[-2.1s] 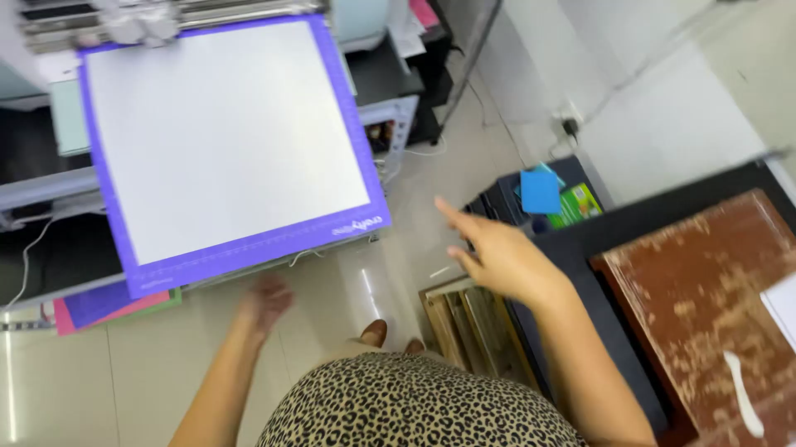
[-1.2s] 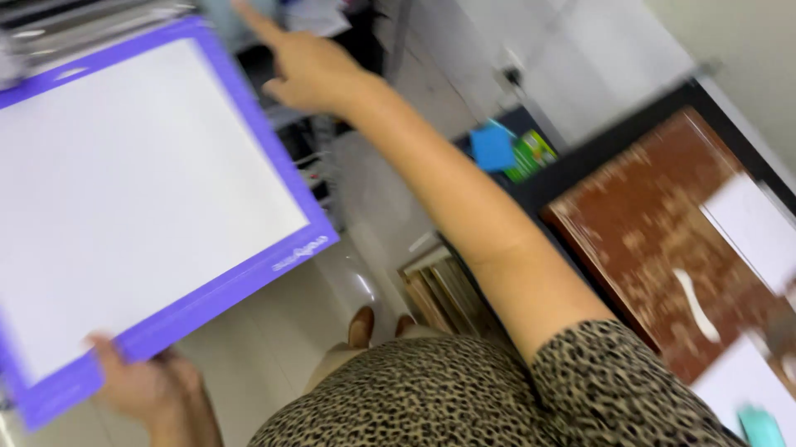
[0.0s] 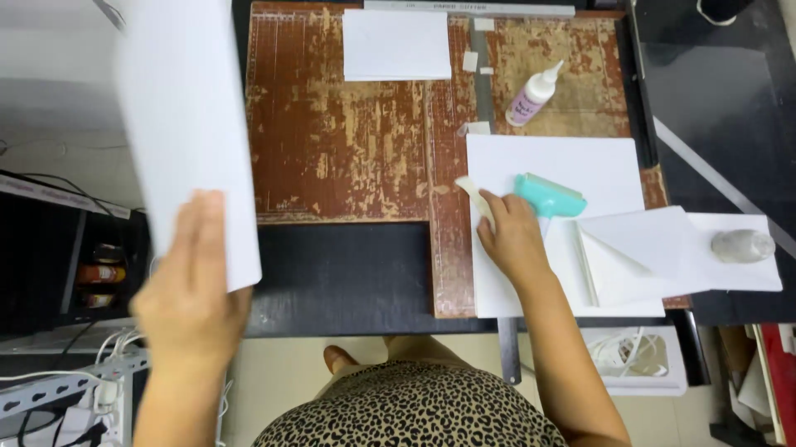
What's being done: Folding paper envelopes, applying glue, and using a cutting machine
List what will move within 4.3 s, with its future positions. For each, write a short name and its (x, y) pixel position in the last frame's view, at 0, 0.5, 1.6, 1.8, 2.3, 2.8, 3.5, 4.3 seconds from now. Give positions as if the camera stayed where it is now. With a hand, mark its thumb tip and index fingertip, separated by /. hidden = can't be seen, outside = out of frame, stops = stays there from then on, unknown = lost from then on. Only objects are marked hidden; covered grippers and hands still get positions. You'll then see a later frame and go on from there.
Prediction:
purple cutting mat: (193, 143) (255, 167) (254, 177) (248, 169) (256, 169) (237, 146) (237, 169) (292, 153)
white envelope cutout: hidden hidden (337, 178) (332, 169) (333, 157) (324, 162) (326, 165) (344, 210)
white paper offcut border: (191, 345) (301, 189) (244, 183) (217, 186) (236, 183) (224, 222) (206, 166) hidden
left hand: (217, 239)/(212, 197) (296, 222)/(298, 247) (241, 206)/(243, 201) (218, 203)/(218, 198) (238, 202)/(240, 196) (190, 203)/(190, 198) (213, 197)/(205, 214) (243, 244)/(260, 237)
right hand: (487, 217)/(483, 192) (378, 172)/(368, 165) (342, 173)/(364, 137) (346, 170)/(371, 134) (306, 191)/(312, 155) (287, 203)/(287, 167) (289, 210)/(295, 179) (279, 243)/(282, 225)

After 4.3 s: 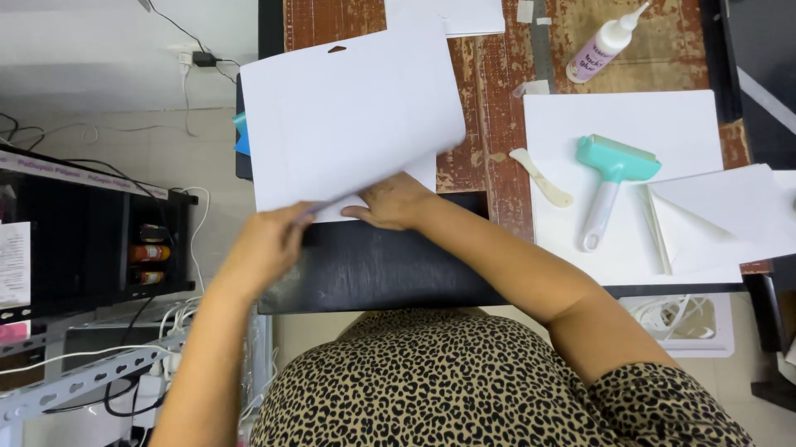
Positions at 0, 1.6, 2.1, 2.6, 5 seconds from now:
purple cutting mat: (348, 122) (231, 75) (313, 133) (323, 133) (323, 85)
white envelope cutout: (404, 180) outside outside stops
white paper offcut border: hidden (210, 222) (282, 206) (284, 191) (728, 329)
left hand: (306, 219)/(321, 211) (175, 181)/(160, 141) (297, 219)/(298, 210) (367, 254)/(350, 238) unknown
right hand: (339, 216)/(337, 198) outside (775, 102)/outside (372, 260)/(347, 212) (748, 367)/(752, 370)

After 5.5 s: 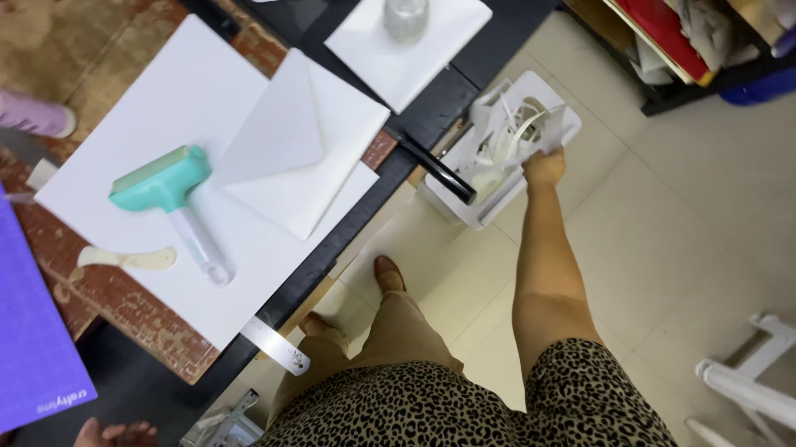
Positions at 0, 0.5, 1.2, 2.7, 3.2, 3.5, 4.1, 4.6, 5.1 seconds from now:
purple cutting mat: (27, 325) (27, 325) (27, 325) (27, 325) outside outside outside stops
white paper offcut border: (544, 130) (493, 146) (493, 146) (493, 146) (493, 146) (493, 146) hidden hidden hidden
white cardstock sheet: (199, 180) (199, 180) (196, 201) (120, 366) (24, 383) outside outside outside outside
teal brayer roller: (175, 207) (175, 207) (175, 207) (164, 169) (179, 156) stops
right hand: (541, 148)/(552, 143) (488, 125)/(496, 104) (263, 305)/(260, 293) (209, 216)/(173, 203) (78, 349)/(93, 312) (101, 349)/(101, 283) (22, 290)/(16, 264) outside (22, 247)/outside

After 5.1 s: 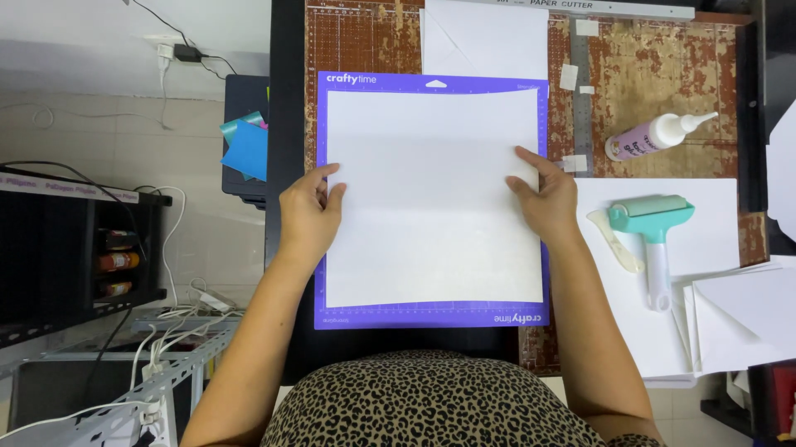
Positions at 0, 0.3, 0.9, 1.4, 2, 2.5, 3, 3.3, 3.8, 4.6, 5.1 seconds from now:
purple cutting mat: (433, 199) (433, 199) (433, 199) (433, 199) (433, 199) (433, 199) (425, 209) (419, 210) (407, 235) (410, 231) (405, 235)
white cardstock sheet: (433, 197) (430, 196) (430, 197) (426, 198) (421, 195) (421, 195) (419, 198) (417, 199) (409, 222) (414, 217) (407, 218)
teal brayer roller: (654, 240) (654, 240) (654, 240) (654, 240) (654, 240) (654, 240) (651, 232) (558, 286) (481, 135) (328, 102) (526, 297)
left hand: (338, 188)/(335, 169) (335, 186)/(334, 166) (335, 186)/(332, 167) (340, 190)/(341, 168) (372, 162)/(350, 120) (451, 233)/(452, 187) (329, 264)/(295, 260) (331, 288)/(329, 297) (363, 314)/(348, 297) (356, 305)/(345, 285) (342, 304)/(331, 283)
right hand: (515, 185)/(523, 155) (512, 184)/(522, 154) (512, 183)/(521, 154) (496, 182)/(511, 146) (369, 203)/(397, 148) (447, 250)/(486, 201) (648, 254)/(679, 228) (553, 328)/(561, 297) (484, 161)/(486, 116) (329, 111)/(328, 88) (555, 325)/(526, 294)

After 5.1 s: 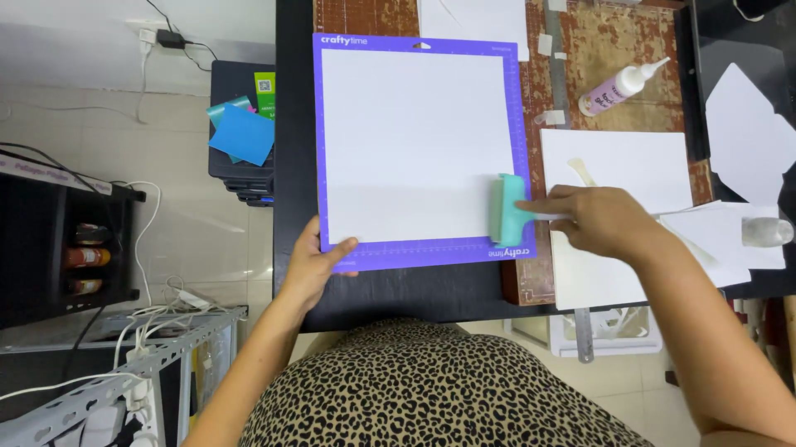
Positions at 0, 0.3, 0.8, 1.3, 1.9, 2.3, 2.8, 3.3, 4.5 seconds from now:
purple cutting mat: (422, 150) (421, 150) (425, 161) (407, 175) outside outside outside outside outside
white cardstock sheet: (418, 145) (418, 146) (421, 154) (399, 164) outside outside outside outside outside
teal brayer roller: (526, 211) (416, 211) (356, 218) (586, 206) hidden hidden hidden hidden hidden
left hand: (355, 238)/(341, 221) (297, 217)/(331, 206) (268, 212)/(342, 203) (343, 275)/(325, 240) outside outside outside outside unknown
right hand: (555, 225)/(527, 207) (446, 219)/(413, 205) (383, 229)/(352, 202) (592, 228)/(599, 199) (337, 390)/(308, 365) (325, 440)/(273, 401) (312, 432)/(240, 390) (101, 368)/outside (167, 281)/(30, 241)

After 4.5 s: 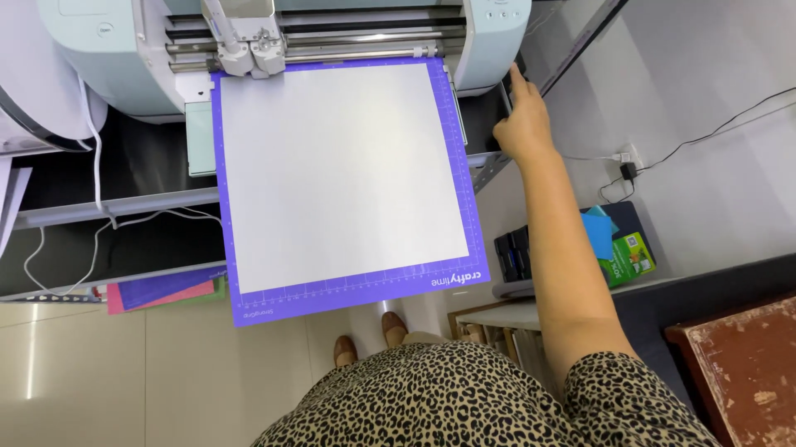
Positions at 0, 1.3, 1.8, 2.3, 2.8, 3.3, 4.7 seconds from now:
right hand: (512, 125)/(515, 63) (509, 126)/(511, 72) (512, 116)/(533, 46) (491, 111)/(511, 36) (487, 113)/(503, 40) (485, 114)/(501, 39) (496, 102)/(512, 26)

